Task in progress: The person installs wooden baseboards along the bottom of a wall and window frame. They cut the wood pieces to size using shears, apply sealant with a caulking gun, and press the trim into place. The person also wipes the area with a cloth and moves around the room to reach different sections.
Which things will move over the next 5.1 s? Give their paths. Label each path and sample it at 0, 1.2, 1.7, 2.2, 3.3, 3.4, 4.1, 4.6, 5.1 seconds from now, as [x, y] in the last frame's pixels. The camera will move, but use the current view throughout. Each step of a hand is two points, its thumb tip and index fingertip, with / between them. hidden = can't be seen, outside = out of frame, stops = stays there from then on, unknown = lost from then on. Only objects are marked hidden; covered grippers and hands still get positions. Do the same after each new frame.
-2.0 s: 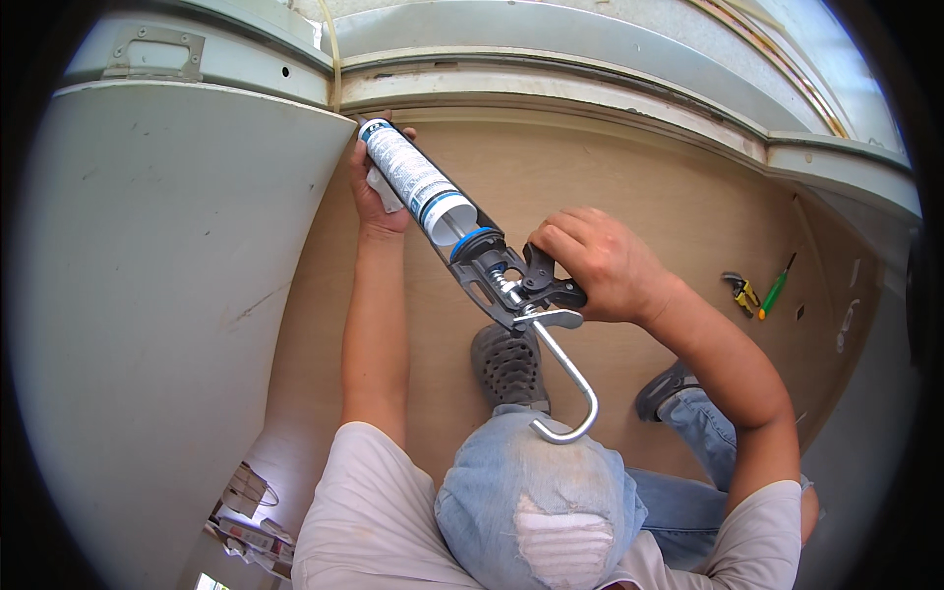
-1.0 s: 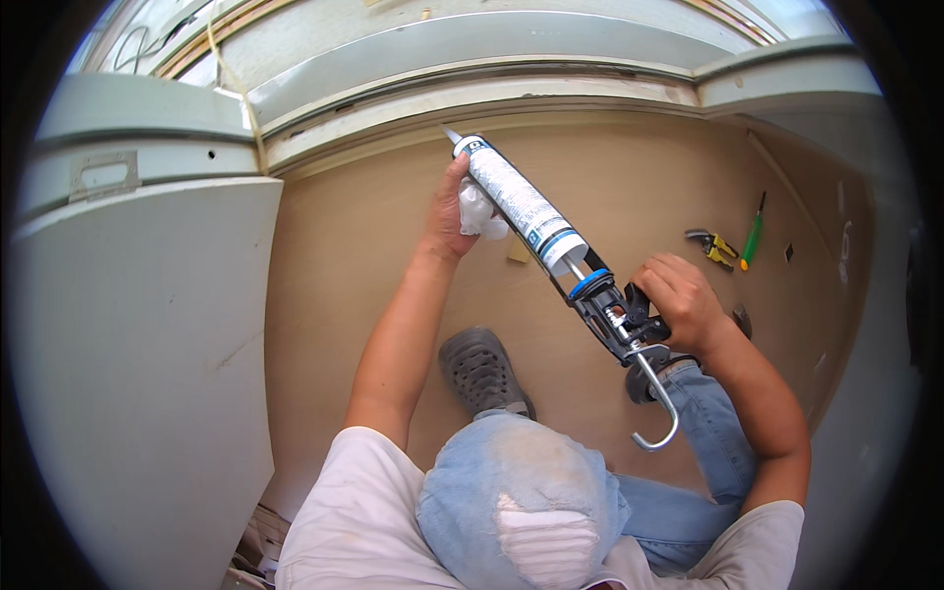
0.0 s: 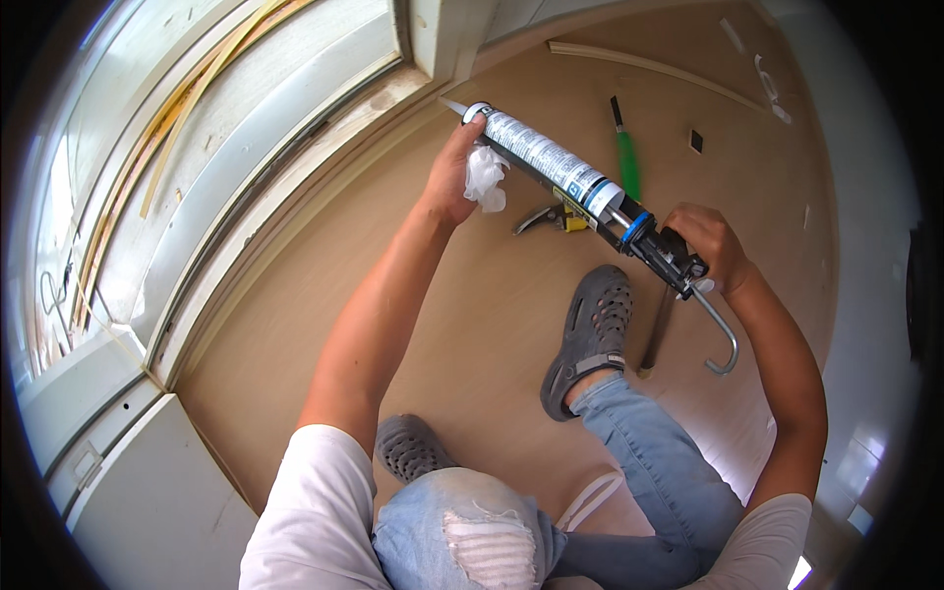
black caulking gun: [646, 242] [765, 501] [766, 461] [745, 411] [732, 442] [737, 437] [689, 419] [751, 411] [758, 445]
blue and white sealant cartridge: [546, 162] [683, 420] [685, 425] [678, 438] [676, 478] [688, 470] [660, 443] [717, 432] [705, 468]
crumpled white cloth: [485, 177] [556, 298] [350, 462] outside hidden hidden hidden hidden hidden
white door: [162, 509] [162, 509] [162, 509] [162, 509] hidden hidden outside outside [263, 233]
left hand: [477, 119]/[492, 128] [555, 261]/[571, 264] [339, 433]/[359, 438] outside unknown
right hand: [671, 259]/[676, 234] [792, 551]/[730, 534] [757, 510]/[748, 472] [752, 448]/[736, 429] [732, 470]/[718, 461] [736, 466]/[723, 458] [703, 441]/[692, 440] [744, 441]/[736, 438] [758, 468]/[748, 452]

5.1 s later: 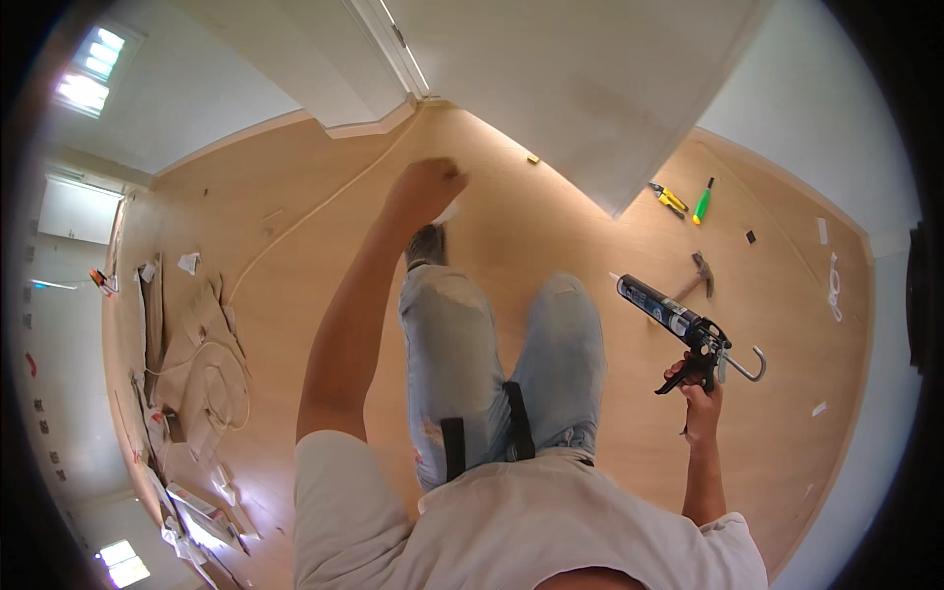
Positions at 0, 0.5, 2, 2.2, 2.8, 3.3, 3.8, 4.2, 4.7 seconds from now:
black caulking gun: [698, 335] [552, 155] [459, 118] [436, 128] [423, 141] [408, 130] [544, 139] [543, 167] [545, 194]
blue and white sealant cartridge: [653, 304] [502, 137] [434, 102] [425, 106] [424, 110] [415, 104] [485, 134] [488, 164] [489, 194]
crumpled white cloth: hidden hidden hidden hidden hidden hidden [423, 166] [437, 152] [415, 195]
long yellow cord: [317, 209] [317, 209] [368, 197] [368, 197] [362, 197] [364, 192] [374, 182] stops
left hand: [468, 176]/[453, 182] [414, 173]/[406, 162] [450, 158]/[447, 142] [449, 158]/[445, 146] [437, 153]/[453, 151] [459, 158]/[458, 144] [416, 149]/[422, 145] [424, 137]/[433, 134] [422, 172]/[442, 175]
right hand: [689, 387]/[687, 352] [548, 193]/[549, 176] [453, 136]/[458, 130] [448, 147]/[448, 129] [443, 156]/[440, 135] [408, 153]/[428, 127] [566, 144]/[531, 150] [568, 169]/[532, 181] [551, 206]/[532, 215]

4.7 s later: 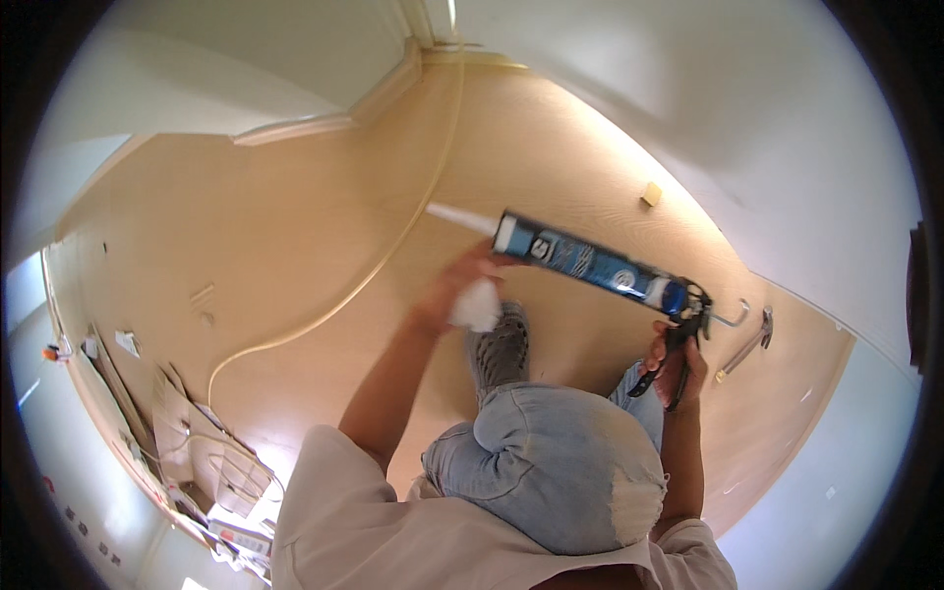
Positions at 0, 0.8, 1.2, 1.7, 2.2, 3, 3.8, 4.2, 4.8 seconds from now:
black caulking gun: [679, 299] [602, 304] [596, 300] [591, 312] [591, 313] [570, 284] [609, 323] [521, 282] [516, 302]
blue and white sealant cartridge: [578, 261] [535, 296] [537, 293] [541, 305] [537, 306] [497, 262] [547, 249] [446, 243] [443, 267]
crumpled white cloth: [475, 305] [532, 328] [533, 327] [530, 339] [531, 337] [482, 298] [488, 276] [402, 285] [405, 323]
yellow-handled shears: [763, 257] [763, 257] [763, 257] [763, 257] [763, 257] [763, 257] [763, 257] [738, 220] [774, 222]
green utility knife: [783, 259] [783, 259] [783, 259] [783, 259] [783, 259] [783, 259] [783, 259] [783, 259] [800, 227]
left hand: [480, 259]/[506, 242] [534, 292]/[539, 282] [542, 296]/[544, 281] [551, 315]/[554, 290] [547, 316]/[550, 291] [481, 251]/[494, 263] [515, 207]/[537, 228] [412, 218]/[424, 236] [432, 249]/[439, 233]
right hand: [695, 339]/[655, 324] [596, 171]/[586, 157] [471, 201]/[443, 187] [504, 129]/[489, 123] [488, 88]/[477, 76] [711, 400]/[713, 398] [584, 463]/[614, 440] [737, 240]/[757, 216] [772, 244]/[792, 243]

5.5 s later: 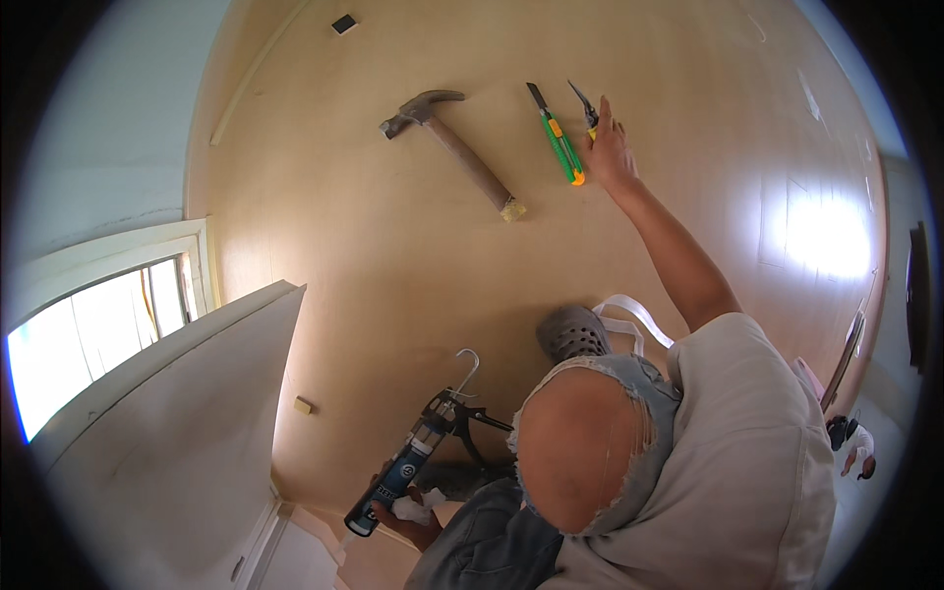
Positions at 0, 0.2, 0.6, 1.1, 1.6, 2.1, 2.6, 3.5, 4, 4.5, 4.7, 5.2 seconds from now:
black caulking gun: [438, 416] [443, 415] [440, 416] [439, 418] [444, 415] [399, 475] [906, 331] [842, 517] [827, 535] [817, 537] [805, 560] outside
blue and white sealant cartridge: [394, 481] [393, 476] [392, 478] [390, 480] [390, 477] [344, 513] [904, 306] [854, 488] [845, 504] [834, 510] [822, 536] outside
crumpled white cloth: [415, 507] [414, 505] [413, 507] [412, 507] [411, 505] [435, 576] hidden hidden hidden hidden hidden hidden
white door: [177, 442] [177, 442] [177, 442] [177, 442] [177, 442] [177, 442] [177, 442] [237, 443] [373, 496] hidden hidden hidden
yellow-handled shears: [590, 117] [593, 115] [605, 132] stops
green utility knife: [559, 140] [559, 140] [544, 129] [564, 126] [594, 134] stops
claw hammer: [454, 146] [454, 146] [454, 146] [454, 146] [438, 129] [588, 128] [588, 128] [588, 128] [588, 128] [588, 128] [588, 128] hidden
left hand: [370, 499]/[375, 471] [368, 498]/[374, 469] [368, 501]/[374, 472] [368, 502]/[373, 473] [369, 500]/[372, 471] [373, 515]/[341, 484] unknown
right hand: [581, 136]/[602, 99] [591, 125]/[614, 95] [549, 150]/[554, 111] [562, 140]/[576, 111] [462, 169]/[452, 126] [498, 225]/[483, 159] unknown

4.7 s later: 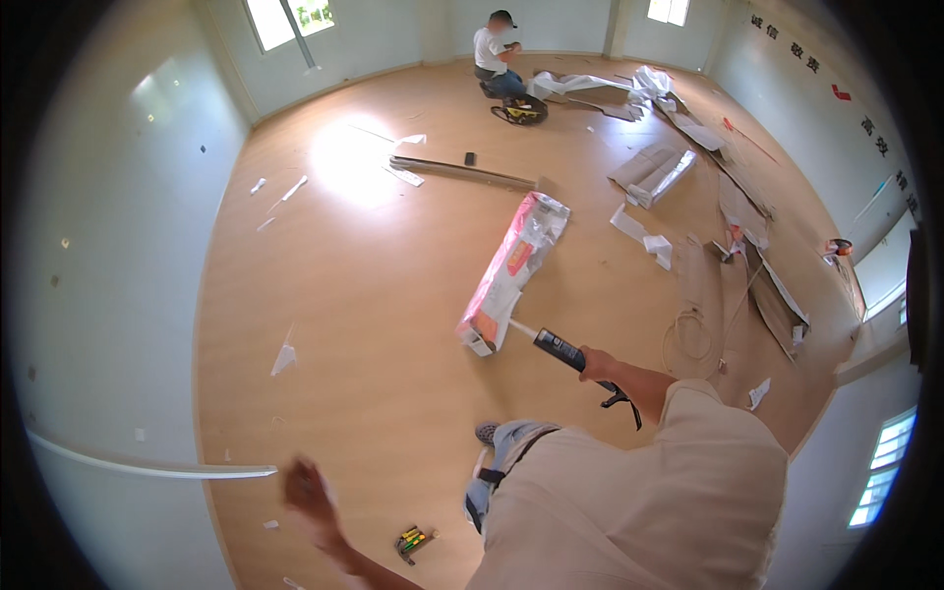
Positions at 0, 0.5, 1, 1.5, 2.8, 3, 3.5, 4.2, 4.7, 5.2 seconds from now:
black caulking gun: [581, 361] [626, 485] [629, 468] [632, 452] [658, 366] [660, 367] [691, 264] [662, 228] [685, 186] [641, 102]
blue and white sealant cartridge: [559, 348] [624, 465] [627, 456] [630, 448] [664, 352] [661, 355] [690, 253] [663, 225] [683, 182] [622, 94]
crumpled white cloth: hidden [143, 415] [234, 180] [270, 84] [531, 242] [543, 240] [543, 206] [632, 176] [637, 168] [637, 168]
left hand: [313, 483]/[317, 487] [204, 419]/[212, 365] [764, 229]/[724, 185] [797, 140]/[771, 114] [547, 186]/[547, 185] [560, 186]/[560, 188] [559, 161]/[560, 164] [630, 130]/[629, 136] [609, 125]/[606, 131] [625, 95]/[625, 102]
right hand: [581, 380]/[578, 354] [617, 499]/[632, 482] [610, 511]/[626, 505] [625, 475]/[636, 471] [645, 372]/[660, 374] [651, 373]/[664, 376] [680, 262]/[693, 268] [652, 223]/[664, 234] [679, 184]/[687, 188] [639, 101]/[634, 91]

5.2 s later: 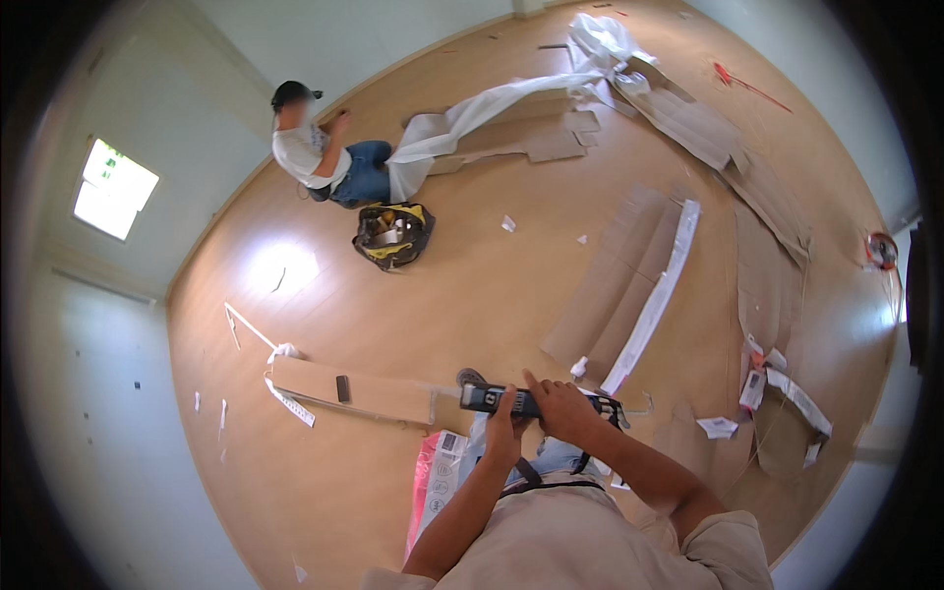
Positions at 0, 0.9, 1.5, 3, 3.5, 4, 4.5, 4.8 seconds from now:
black caulking gun: [553, 406] [413, 270] [359, 214] [355, 208] [354, 193] [377, 144] [414, 156] [380, 193]
blue and white sealant cartridge: [499, 400] [342, 273] [337, 192] [303, 212] [300, 205] [374, 216] [337, 198] [337, 198]
left hand: [508, 394]/[515, 393] [362, 281]/[387, 278] [366, 206]/[359, 197] [327, 235]/[335, 230] [329, 232]/[331, 224] [406, 218]/[406, 223] [355, 166]/[358, 169] [350, 141]/[338, 136]
right hand: [545, 411]/[534, 372] [429, 258]/[406, 277] [374, 247]/[381, 220] [355, 181]/[349, 185] [364, 168]/[352, 180] [390, 133]/[383, 136] [419, 154]/[425, 141] [380, 178]/[386, 195]

